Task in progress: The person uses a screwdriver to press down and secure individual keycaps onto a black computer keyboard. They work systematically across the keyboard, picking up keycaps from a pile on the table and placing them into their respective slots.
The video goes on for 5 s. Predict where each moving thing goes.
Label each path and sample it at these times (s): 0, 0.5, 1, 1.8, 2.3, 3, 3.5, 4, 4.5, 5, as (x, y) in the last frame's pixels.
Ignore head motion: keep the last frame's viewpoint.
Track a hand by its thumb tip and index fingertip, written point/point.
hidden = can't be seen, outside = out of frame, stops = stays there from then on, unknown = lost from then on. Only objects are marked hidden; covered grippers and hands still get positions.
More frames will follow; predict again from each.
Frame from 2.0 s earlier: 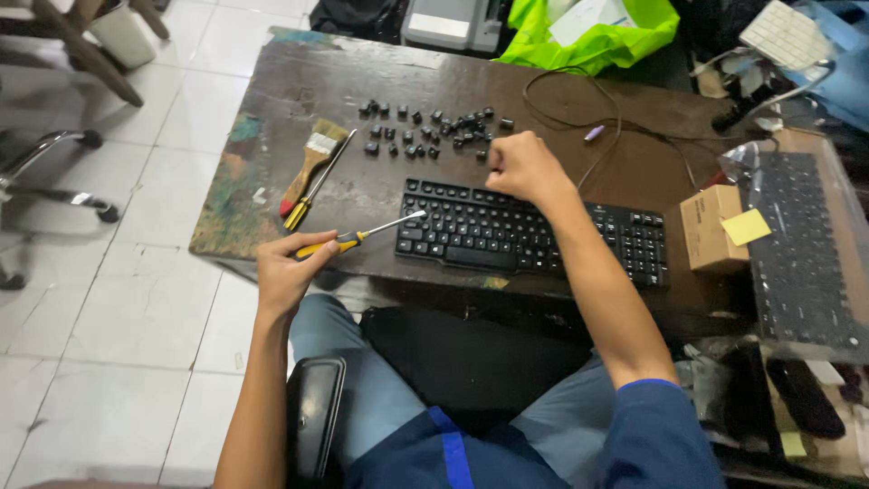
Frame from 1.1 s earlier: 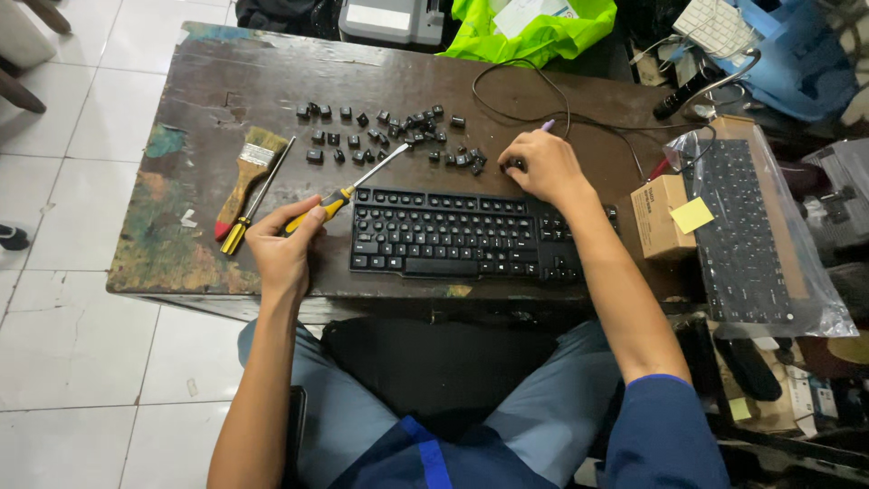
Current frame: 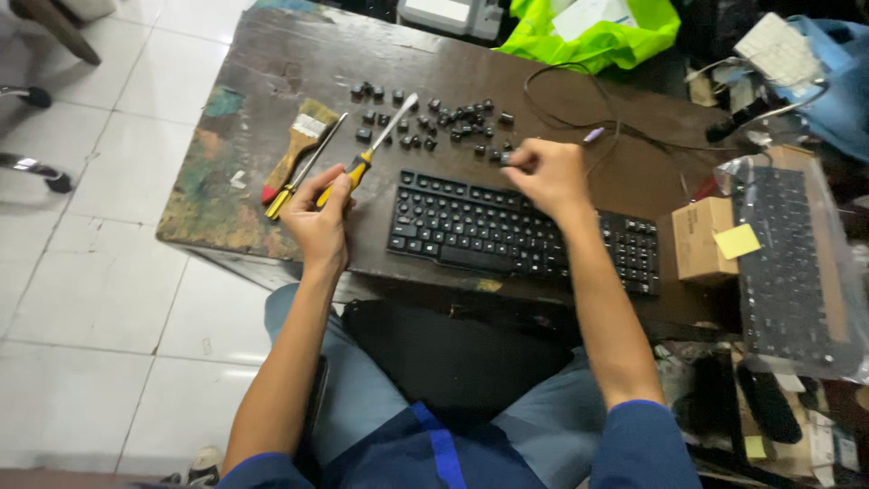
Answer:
yellow and black flathead screwdriver: (361, 166) (341, 168) (346, 168) (375, 191) (367, 249) (377, 221) (372, 214) (355, 224) (354, 225) (350, 237)
black keycap: (505, 160) (361, 155) stops
left hand: (349, 177)/(337, 167) (340, 176)/(325, 166) (337, 176)/(326, 166) (370, 205)/(352, 183) (359, 259)/(358, 241) (373, 225)/(371, 211) (358, 219)/(363, 200) (335, 235)/(333, 210) (336, 233)/(333, 210) (336, 247)/(333, 226)
right hand: (505, 173)/(511, 163) (355, 161)/(360, 150) (367, 162)/(368, 155) (463, 224)/(460, 219) (442, 226)/(435, 222) (440, 228)/(435, 223) (444, 227)/(441, 220) (439, 224)/(439, 220) (431, 229)/(433, 225) (432, 231)/(433, 222)

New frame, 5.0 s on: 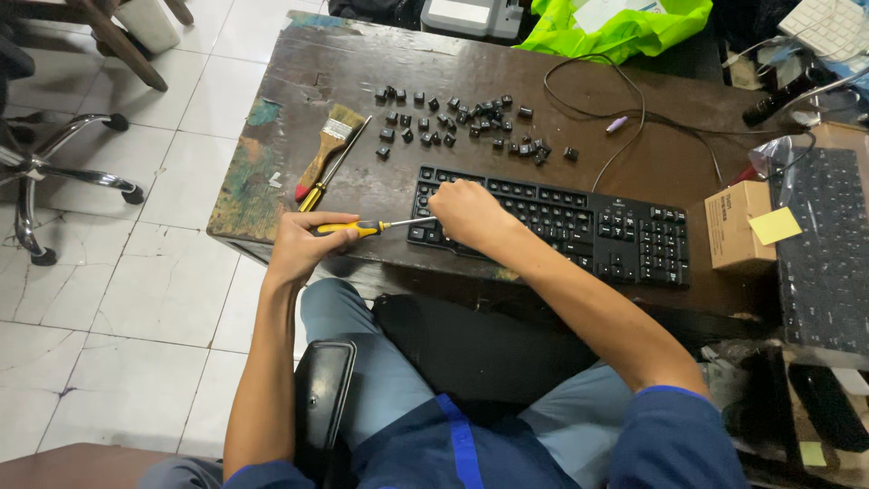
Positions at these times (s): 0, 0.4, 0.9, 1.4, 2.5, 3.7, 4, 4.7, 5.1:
yellow and black flathead screwdriver: (369, 227) (356, 200) (390, 168) (393, 170) (382, 214) (399, 191) (399, 189) (401, 198) (399, 207)
black keycap: hidden (478, 182) (475, 158) (466, 147) stops
black keycap: hidden hidden hidden hidden hidden (505, 167) (488, 154) (488, 146) (488, 146)
left hand: (357, 236)/(354, 217) (343, 206)/(335, 188) (381, 178)/(367, 166) (385, 183)/(371, 168) (367, 220)/(367, 201) (390, 200)/(382, 183) (388, 195)/(379, 180) (389, 207)/(387, 185) (385, 211)/(387, 193)
right hand: (449, 222)/(450, 213) (476, 191)/(474, 179) (470, 164)/(476, 153) (473, 147)/(469, 134) (469, 217)/(462, 213) (506, 177)/(506, 165) (485, 162)/(485, 150) (489, 208)/(489, 203) (482, 222)/(475, 217)

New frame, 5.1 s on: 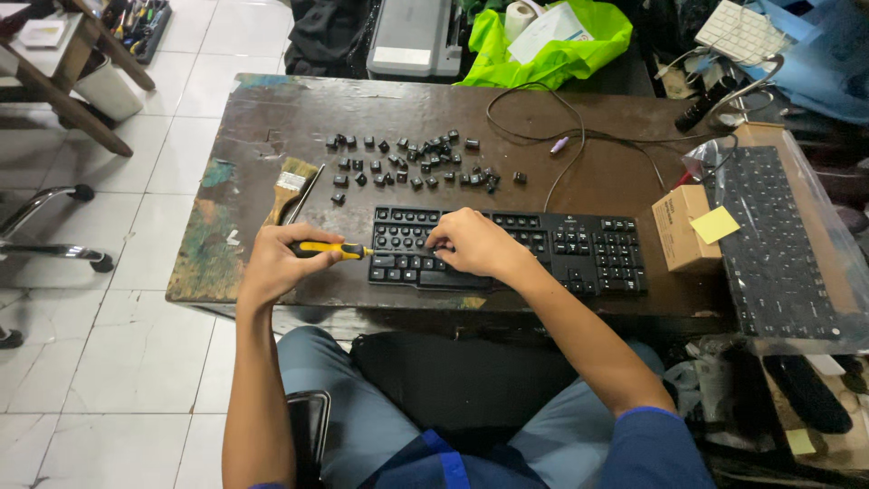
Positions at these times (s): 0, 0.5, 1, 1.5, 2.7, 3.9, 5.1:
yellow and black flathead screwdriver: (353, 250) (370, 237) (354, 257) (350, 256) (356, 224) (359, 224) (367, 253)
left hand: (339, 256)/(339, 238) (362, 243)/(364, 226) (341, 271)/(340, 250) (338, 256)/(337, 241) (342, 231)/(339, 218) (351, 234)/(340, 218) (355, 262)/(350, 244)
right hand: (440, 253)/(433, 249) (438, 249)/(440, 246) (437, 254)/(439, 250) (435, 255)/(434, 248) (461, 204)/(453, 193) (458, 224)/(454, 218) (446, 249)/(444, 249)

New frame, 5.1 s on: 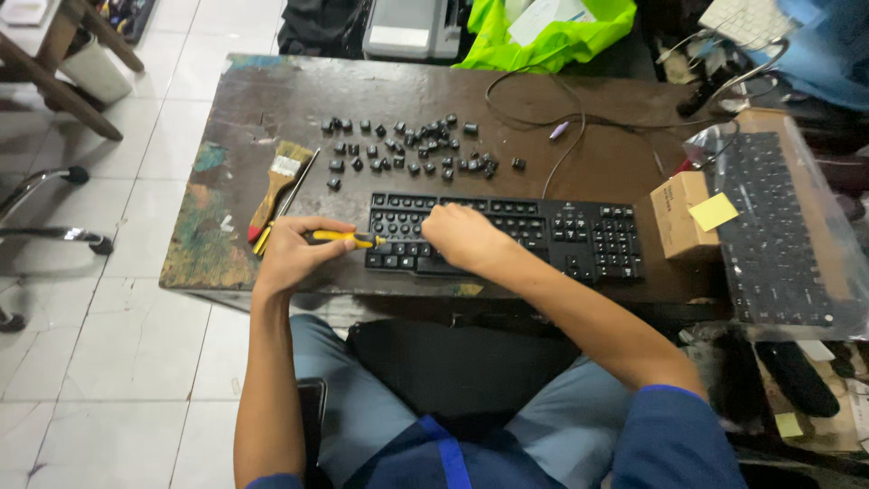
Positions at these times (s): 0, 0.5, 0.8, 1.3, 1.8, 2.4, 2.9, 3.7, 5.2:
black keycap: hidden hidden hidden hidden hidden hidden (445, 232) (461, 178) (461, 178)
left hand: (351, 248)/(347, 229) (353, 252)/(350, 232) (352, 245)/(349, 225) (354, 249)/(350, 230) (352, 248)/(351, 227) (357, 246)/(355, 227) (362, 237)/(363, 218) (353, 236)/(349, 220) (363, 245)/(361, 228)
right hand: (444, 236)/(441, 235) (450, 242)/(447, 237) (449, 244)/(446, 239) (449, 247)/(445, 240) (450, 252)/(446, 242) (451, 245)/(446, 240) (450, 243)/(446, 239) (463, 180)/(460, 177) (460, 247)/(459, 237)

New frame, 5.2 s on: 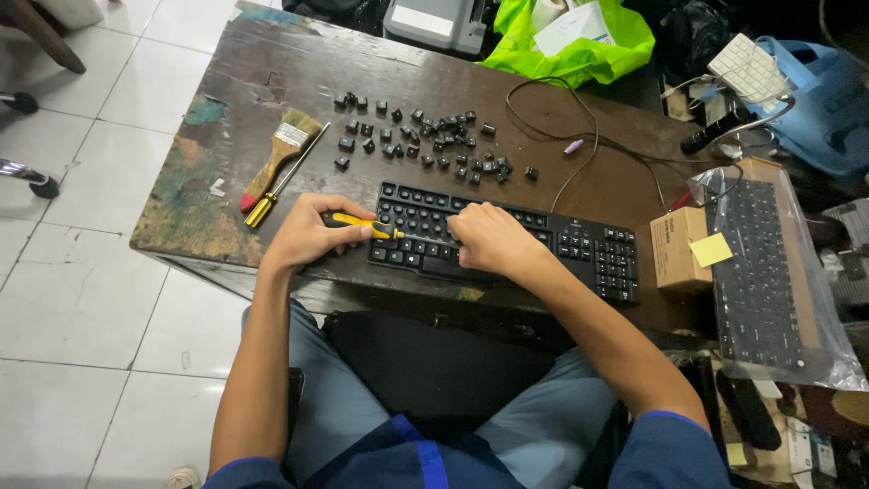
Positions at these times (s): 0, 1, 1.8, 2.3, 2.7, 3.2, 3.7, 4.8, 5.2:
yellow and black flathead screwdriver: (383, 231) (382, 230) (400, 229) (401, 229) (398, 234) (397, 230) (398, 232) stops
black keycap: hidden (514, 198) (486, 174) stops
left hand: (371, 234)/(371, 216) (368, 232)/(368, 214) (387, 234)/(386, 213) (391, 229)/(391, 212) (387, 235)/(387, 217) (384, 223)/(383, 214) (384, 224)/(383, 215) (386, 228)/(385, 216) (392, 227)/(391, 212)
right hand: (468, 250)/(467, 239) (511, 206)/(514, 195) (481, 233)/(481, 228) (479, 251)/(480, 245) (480, 244)/(483, 247) (478, 249)/(484, 246) (479, 251)/(480, 248) (480, 250)/(473, 244) (486, 250)/(481, 246)

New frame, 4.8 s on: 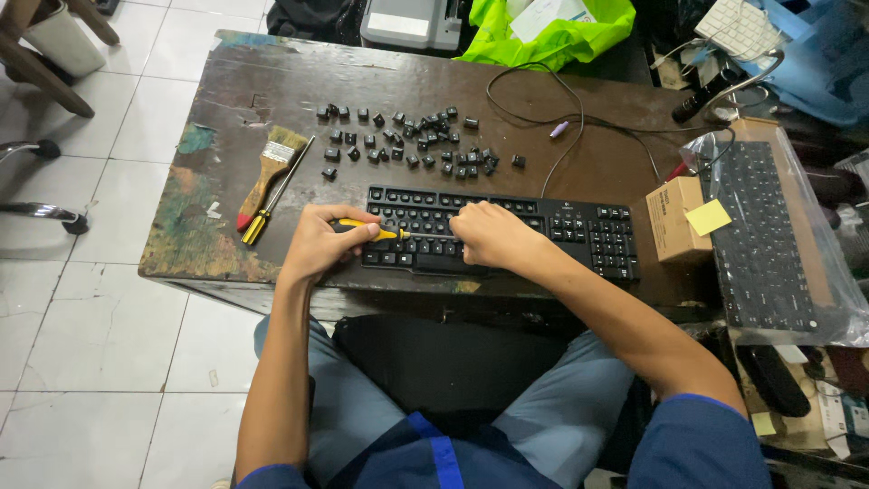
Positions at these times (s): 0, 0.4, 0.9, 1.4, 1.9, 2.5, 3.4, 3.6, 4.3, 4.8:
yellow and black flathead screwdriver: (390, 232) (393, 230) (397, 164) (398, 135) (402, 145) (400, 147) (409, 202) (398, 196) (403, 201) (404, 202)
black wired keyboard: (500, 232) (500, 232) (500, 232) (495, 212) (496, 212) (494, 216) (499, 205) stops
black keycap: hidden (472, 231) (493, 177) (486, 150) stops
left hand: (376, 230)/(374, 219) (381, 229)/(379, 214) (384, 168)/(377, 159) (388, 138)/(381, 128) (392, 150)/(385, 138) (392, 150)/(385, 140) (399, 204)/(392, 189) (388, 198)/(385, 185) stops
right hand: (472, 242)/(465, 237) (477, 242)/(472, 238) (487, 184)/(486, 172) (480, 156)/(479, 143) (489, 163)/(486, 152) (481, 166)/(480, 155) (469, 237)/(479, 203) (485, 211)/(483, 191) (480, 207)/(485, 207) (478, 215)/(476, 211)

